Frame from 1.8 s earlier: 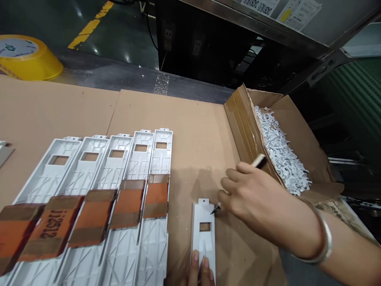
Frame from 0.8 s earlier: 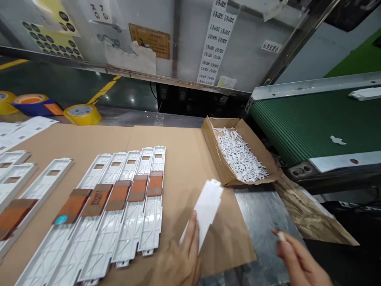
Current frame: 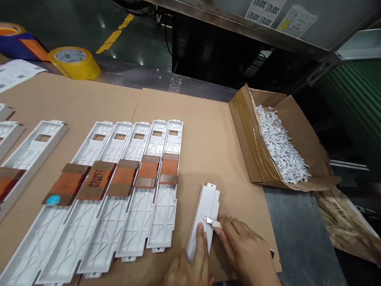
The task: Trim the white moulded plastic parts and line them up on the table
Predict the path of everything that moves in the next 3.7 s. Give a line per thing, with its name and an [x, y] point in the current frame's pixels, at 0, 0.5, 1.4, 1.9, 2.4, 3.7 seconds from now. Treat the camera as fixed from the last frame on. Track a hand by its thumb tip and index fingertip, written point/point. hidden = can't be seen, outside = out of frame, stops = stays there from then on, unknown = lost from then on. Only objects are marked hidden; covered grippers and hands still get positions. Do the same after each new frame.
craft knife with cream handle: [219, 227] [218, 225] [226, 208] [226, 197] [224, 209] hidden
white ribbed plastic panel with square window: [202, 229] [203, 230] hidden hidden [203, 231] outside
right hand: [222, 228]/[222, 231] [221, 226]/[223, 230] [220, 210]/[225, 211] [217, 204]/[223, 205] [226, 208]/[222, 208] unknown

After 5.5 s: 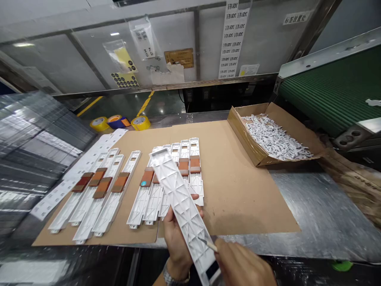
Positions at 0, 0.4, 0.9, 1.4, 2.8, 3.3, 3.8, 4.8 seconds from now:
craft knife with cream handle: [214, 248] [212, 236] [199, 238] [193, 238] [161, 177] stops
white ribbed plastic panel with square window: [186, 216] [196, 243] [191, 250] [186, 252] [137, 198] [36, 264] [99, 215] [134, 201]
left hand: [176, 203]/[196, 195] [200, 215]/[214, 229] [198, 220]/[212, 236] [197, 221]/[210, 232] unknown
right hand: [223, 251]/[214, 243] [225, 231]/[222, 237] [220, 230]/[215, 235] [217, 229]/[213, 234] [139, 238]/[138, 222] unknown

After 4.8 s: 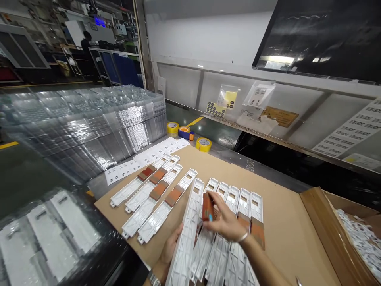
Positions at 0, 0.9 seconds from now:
white ribbed plastic panel with square window: [187, 237] [204, 250]
orange taped weight block with blue sticker: [208, 207] [200, 268]
left hand: [185, 223]/[197, 222] [204, 277]/[202, 244]
right hand: [204, 221]/[205, 193] [213, 232]/[211, 217]

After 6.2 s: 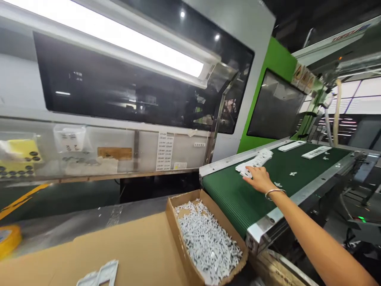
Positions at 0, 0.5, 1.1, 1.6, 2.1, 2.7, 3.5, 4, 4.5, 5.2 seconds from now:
craft knife with cream handle: hidden outside outside outside outside outside outside outside outside [168, 285]
white plastic strip with ladder-like openings: [255, 162] outside outside outside outside outside outside outside outside outside

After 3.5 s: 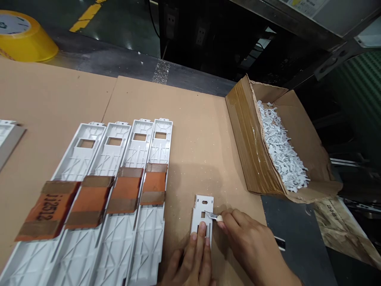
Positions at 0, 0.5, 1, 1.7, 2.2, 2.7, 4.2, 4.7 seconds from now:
craft knife with cream handle: [223, 220] [230, 206] [229, 182] [242, 178] [227, 211] [227, 215] [224, 218] [227, 211]
right hand: [224, 220]/[225, 227] [223, 209]/[225, 210] [220, 193]/[224, 199] [226, 188]/[233, 194] [228, 212]/[229, 215] [229, 215]/[227, 218] [225, 219]/[227, 228] [225, 210]/[228, 214]

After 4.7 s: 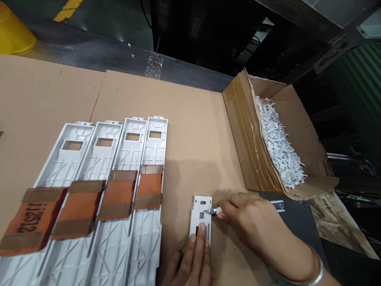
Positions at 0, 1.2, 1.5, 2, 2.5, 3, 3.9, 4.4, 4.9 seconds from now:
craft knife with cream handle: [226, 211] [234, 216] [221, 232] [218, 227] [226, 218] [225, 218] [225, 218] [227, 217] [235, 193]
right hand: [224, 209]/[227, 213] [218, 218]/[211, 206] [217, 233]/[202, 217] [214, 229]/[202, 210] [228, 219]/[221, 214] [225, 218]/[220, 213] [226, 218]/[221, 210] [225, 214]/[220, 210] [222, 202]/[225, 204]

